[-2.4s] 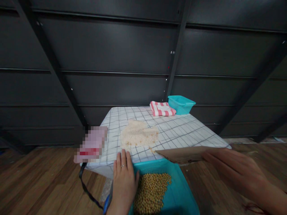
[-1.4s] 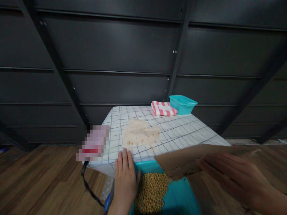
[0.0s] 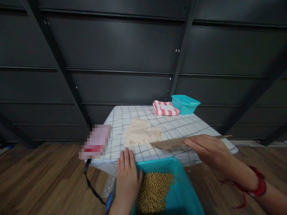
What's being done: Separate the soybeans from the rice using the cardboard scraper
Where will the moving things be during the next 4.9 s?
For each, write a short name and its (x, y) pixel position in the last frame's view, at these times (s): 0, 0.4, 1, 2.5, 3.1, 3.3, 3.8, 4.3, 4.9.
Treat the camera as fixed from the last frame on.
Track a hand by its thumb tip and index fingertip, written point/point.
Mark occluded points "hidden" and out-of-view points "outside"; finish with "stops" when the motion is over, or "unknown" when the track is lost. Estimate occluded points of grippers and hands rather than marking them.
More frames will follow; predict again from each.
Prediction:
brown cardboard scraper: (180, 143) (180, 146) (187, 150) (164, 133) (171, 124) (169, 128) (168, 128) (169, 135) (176, 142)
right hand: (200, 143)/(186, 144) (196, 147)/(188, 151) (202, 152)/(196, 156) (172, 136)/(165, 136) (181, 122)/(171, 120) (182, 125)/(171, 124) (180, 126)/(169, 126) (183, 133)/(172, 134) (191, 141)/(181, 143)

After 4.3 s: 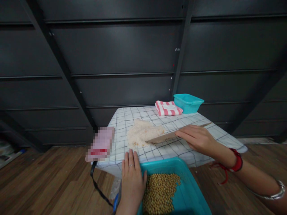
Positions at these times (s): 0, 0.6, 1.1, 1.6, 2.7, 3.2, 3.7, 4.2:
brown cardboard scraper: (171, 136) (179, 142) (176, 146) (177, 149) (181, 152) (182, 153) (190, 160) (183, 124)
right hand: (186, 134)/(175, 135) (194, 141)/(184, 144) (190, 145)/(182, 147) (190, 148)/(183, 150) (199, 149)/(186, 152) (196, 154)/(194, 160) (220, 157)/(201, 158) (188, 121)/(182, 119)

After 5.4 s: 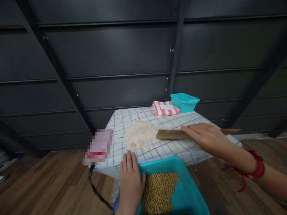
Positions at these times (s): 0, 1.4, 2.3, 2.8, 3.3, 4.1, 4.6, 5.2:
brown cardboard scraper: (182, 134) hidden (185, 143) (186, 150) (184, 160) (179, 148) (178, 149) (182, 155)

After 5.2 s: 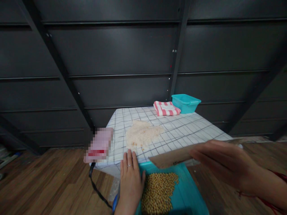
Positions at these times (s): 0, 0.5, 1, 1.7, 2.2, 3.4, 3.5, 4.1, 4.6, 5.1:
brown cardboard scraper: (185, 155) (178, 126) (186, 134) (185, 130) (186, 139) (191, 149) (191, 149) (187, 152) (187, 156) (181, 138)
right hand: (206, 154)/(192, 157) (186, 124)/(178, 123) (200, 133)/(186, 131) (199, 129)/(185, 127) (201, 136)/(188, 136) (211, 146)/(196, 146) (210, 148)/(197, 149) (201, 153)/(198, 157) (209, 161)/(192, 161) unknown

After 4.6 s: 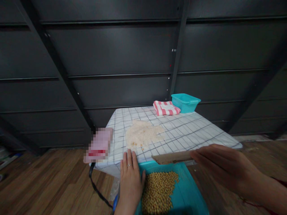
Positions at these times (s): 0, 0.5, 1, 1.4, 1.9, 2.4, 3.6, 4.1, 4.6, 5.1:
brown cardboard scraper: (187, 156) (180, 137) (176, 126) (172, 120) (177, 125) (180, 131) (179, 148) (178, 150) (178, 153) (174, 151)

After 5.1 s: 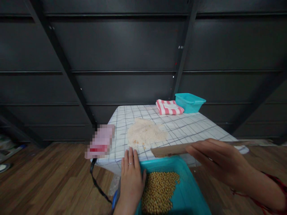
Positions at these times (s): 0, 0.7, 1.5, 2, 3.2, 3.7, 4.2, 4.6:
brown cardboard scraper: (182, 154) (176, 152) (176, 158) (178, 147) (178, 128) (162, 120) (165, 104) (179, 117)

